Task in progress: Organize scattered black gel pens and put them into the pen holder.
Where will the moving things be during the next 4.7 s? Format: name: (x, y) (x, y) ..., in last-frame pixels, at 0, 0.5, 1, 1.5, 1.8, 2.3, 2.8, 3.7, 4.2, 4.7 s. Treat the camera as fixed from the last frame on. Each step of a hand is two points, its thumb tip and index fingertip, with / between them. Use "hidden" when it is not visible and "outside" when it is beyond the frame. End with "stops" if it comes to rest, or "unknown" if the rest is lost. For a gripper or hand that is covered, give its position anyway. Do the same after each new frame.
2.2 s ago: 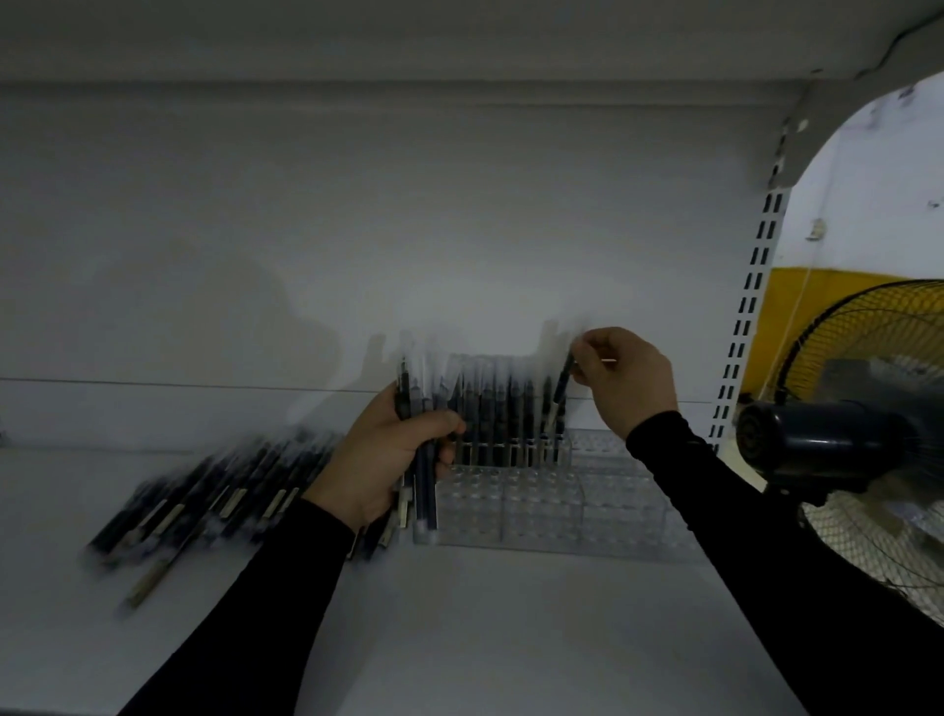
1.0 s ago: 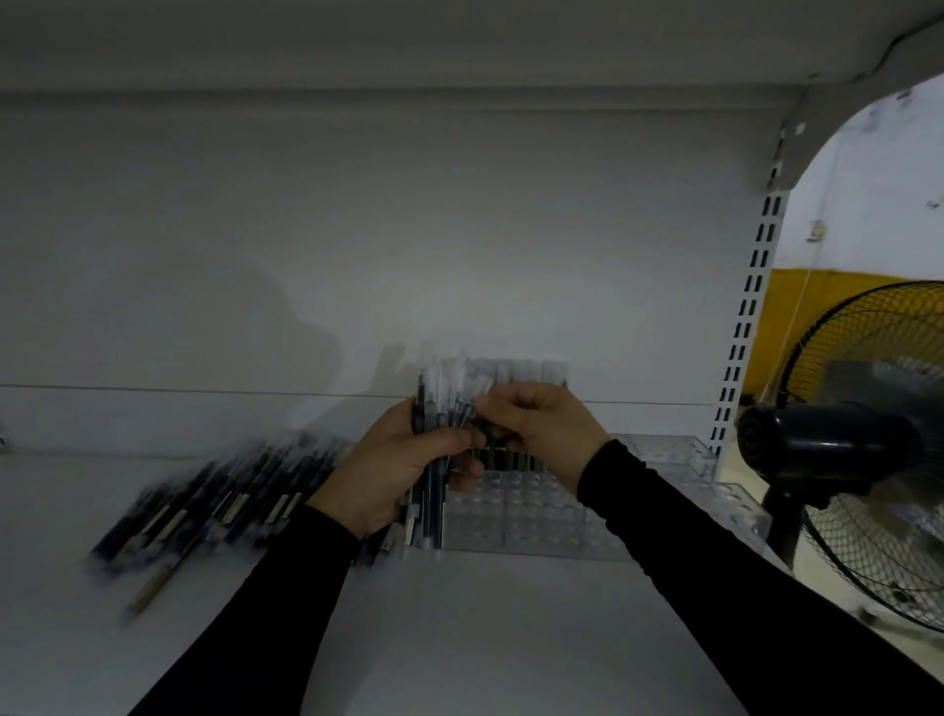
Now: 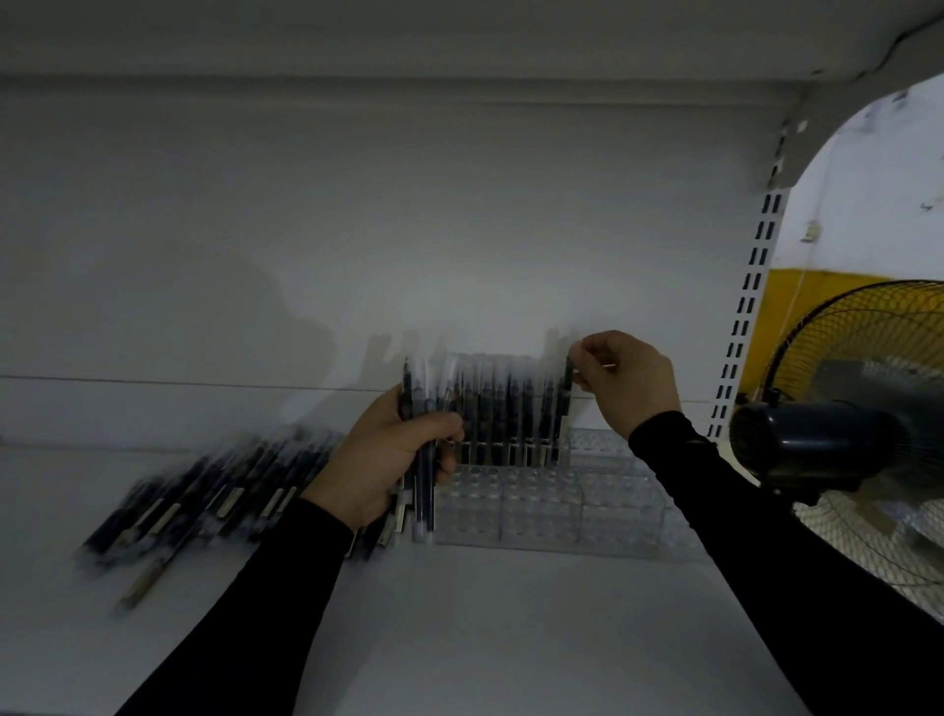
black gel pen: (565, 396) (562, 416) hidden hidden hidden hidden hidden hidden hidden hidden
black gel pen: hidden hidden (455, 413) (487, 400) (555, 376) (532, 385) (526, 415) hidden hidden hidden
black gel pen: hidden hidden hidden hidden hidden hidden hidden (512, 372) (541, 385) (535, 416)
left hand: (457, 415)/(455, 411) (456, 414)/(456, 407) (468, 424)/(466, 414) (472, 426)/(476, 414) (460, 416)/(456, 412) (457, 412)/(453, 411) (458, 408)/(451, 415) (467, 418)/(467, 416) (457, 416)/(459, 411) (457, 414)/(455, 412)
right hand: (578, 346)/(578, 354) (570, 381)/(570, 391) (483, 376)/(486, 398) (519, 342)/(515, 367) (577, 319)/(571, 324) (542, 342)/(537, 349) (526, 385)/(530, 406) (556, 325)/(549, 338) (557, 340)/(557, 350) (535, 381)/(545, 408)

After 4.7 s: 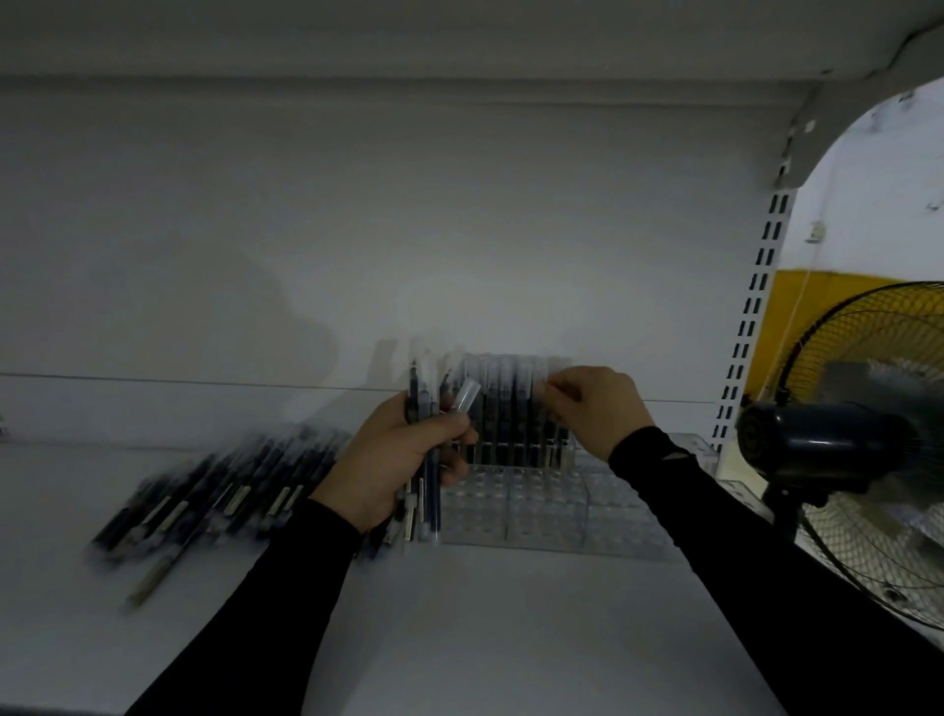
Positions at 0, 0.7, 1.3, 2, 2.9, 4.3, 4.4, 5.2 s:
black gel pen: (450, 430) (460, 429) (570, 374) (554, 414) hidden hidden hidden hidden
black gel pen: hidden hidden (454, 402) (448, 400) (468, 409) (581, 387) (579, 388) (570, 417)
left hand: (463, 414)/(461, 412) (474, 416)/(486, 402) (463, 411)/(465, 434) (462, 406)/(466, 424) (476, 416)/(480, 439) (465, 407)/(462, 434) stops
right hand: (541, 380)/(550, 408) (475, 402)/(472, 419) (594, 322)/(586, 332) (560, 373)/(562, 398) (479, 381)/(476, 396) (600, 339)/(592, 348) (598, 339)/(592, 347) (576, 388)/(577, 405)

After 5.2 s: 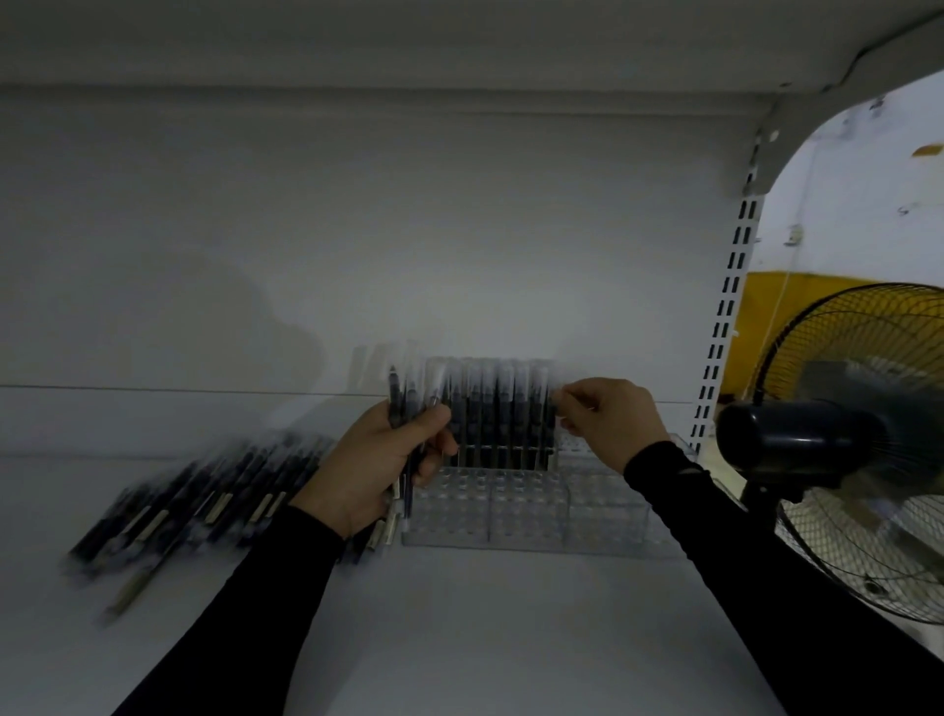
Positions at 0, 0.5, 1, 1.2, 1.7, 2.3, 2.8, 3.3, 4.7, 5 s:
bunch of black gel pens: (409, 443) (472, 438) (473, 428) (455, 429) (461, 431) (476, 434) (485, 434) stops
black gel pen: hidden hidden (567, 391) (612, 374) (570, 397) (565, 411) hidden hidden hidden hidden
black gel pen: hidden hidden hidden hidden hidden hidden (509, 434) (596, 376) hidden hidden
black gel pen: hidden hidden hidden hidden hidden hidden hidden hidden (510, 412) (537, 403)
left hand: (443, 406)/(448, 439) (521, 410)/(527, 426) (509, 388)/(527, 406) (487, 380)/(499, 401) (489, 396)/(508, 403) (506, 397)/(527, 410) (525, 399)/(545, 412) (502, 396)/(518, 421) (516, 409)/(538, 419) (522, 404)/(544, 413)
right hand: (557, 391)/(558, 407) (537, 381)/(528, 398) (615, 343)/(598, 355) (641, 323)/(632, 327) (578, 352)/(575, 366) (572, 360)/(570, 392) (533, 403)/(524, 409) (640, 325)/(636, 330) (546, 364)/(542, 403) (566, 356)/(553, 373)

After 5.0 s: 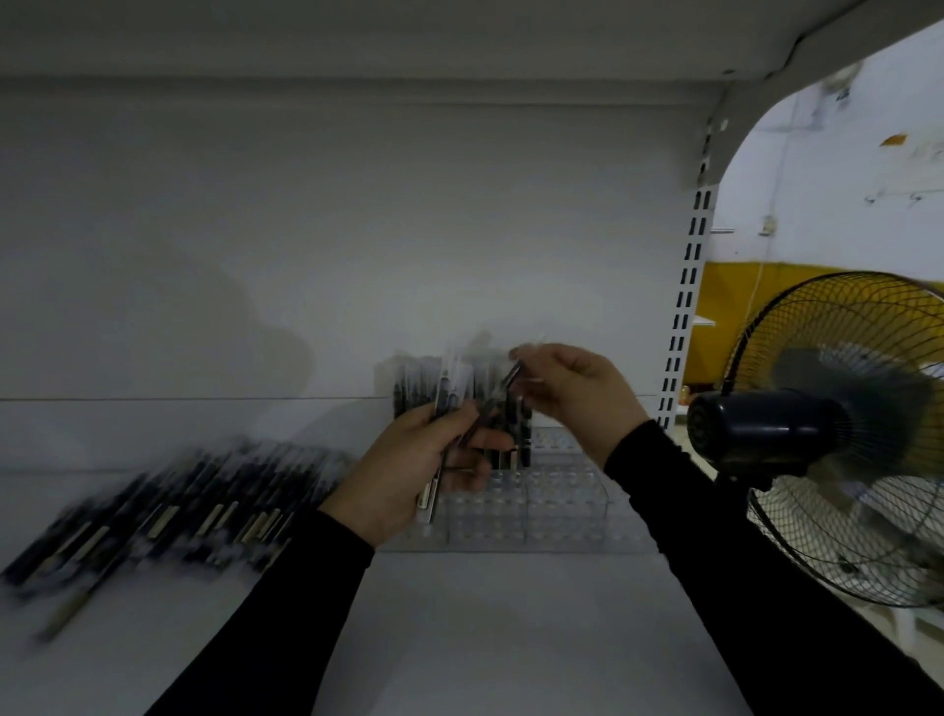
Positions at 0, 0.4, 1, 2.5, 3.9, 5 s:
black gel pen: (493, 402) (554, 378) (529, 414) hidden hidden hidden
black gel pen: hidden hidden hidden (438, 435) (476, 434) (544, 409)
left hand: (476, 403)/(500, 411) (454, 395)/(461, 406) (452, 399)/(474, 411) (447, 406)/(464, 397) (499, 429)/(508, 419) (485, 530)/(474, 446)
right hand: (520, 352)/(509, 370) (569, 339)/(567, 340) (531, 386)/(531, 388) (568, 333)/(570, 340) (489, 379)/(487, 395) (556, 369)/(556, 386)

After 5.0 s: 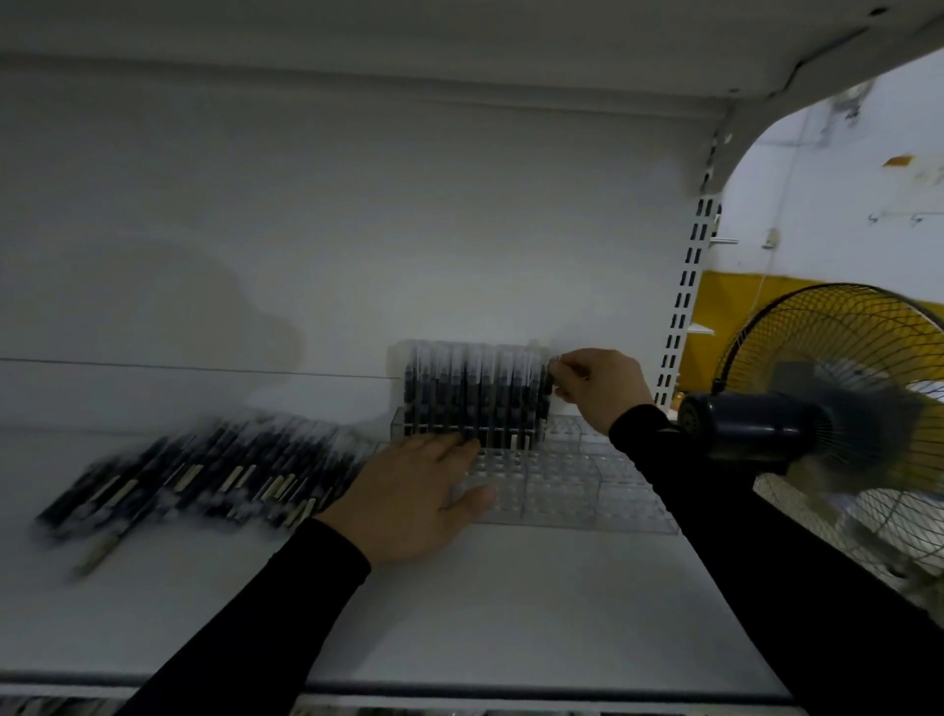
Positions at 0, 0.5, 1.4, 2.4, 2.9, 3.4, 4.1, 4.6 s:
bunch of black gel pens: hidden hidden hidden (140, 461) (98, 455) (138, 394) (405, 374) (435, 368)
black gel pen: hidden hidden hidden hidden hidden hidden (520, 373) (567, 369)
left hand: (490, 493)/(479, 426) (490, 495)/(479, 426) (249, 441)/(228, 421) (192, 467)/(142, 467) (149, 455)/(118, 462) (188, 405)/(192, 413) (436, 385)/(428, 374) (464, 372)/(456, 367)
right hand: (559, 359)/(558, 375) (554, 372)/(554, 392) (355, 418)/(367, 401) (212, 483)/(247, 437) (213, 477)/(249, 438) (244, 378)/(246, 390) (554, 311)/(537, 327) (582, 325)/(588, 317)

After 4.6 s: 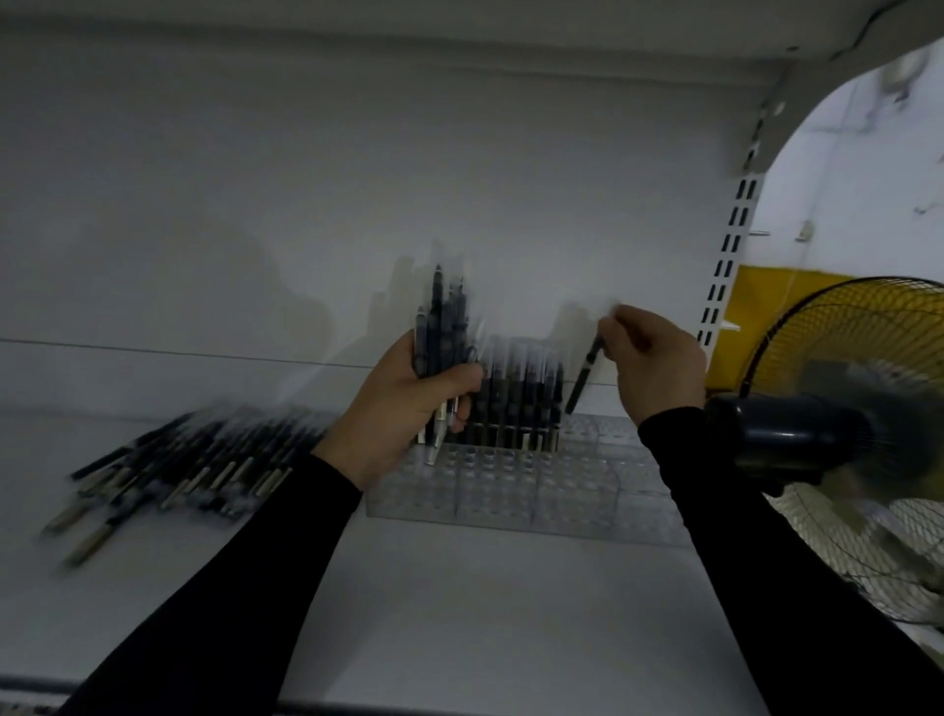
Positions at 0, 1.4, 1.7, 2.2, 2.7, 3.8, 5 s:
bunch of black gel pens: (443, 362) (479, 377) (465, 374) (473, 383) (474, 384) (445, 382) (484, 398)
black gel pen: hidden (507, 414) (629, 335) (588, 368) (575, 399) hidden hidden
left hand: (474, 367)/(465, 362) (515, 390)/(524, 376) (500, 386)/(497, 386) (509, 396)/(498, 392) (508, 400)/(499, 393) (480, 385)/(487, 389) (520, 418)/(515, 412)
right hand: (605, 319)/(612, 310) (535, 361)/(528, 379) (665, 305)/(646, 313) (607, 330)/(599, 339) (585, 371)/(592, 395) (633, 318)/(619, 321) (576, 339)/(570, 369)

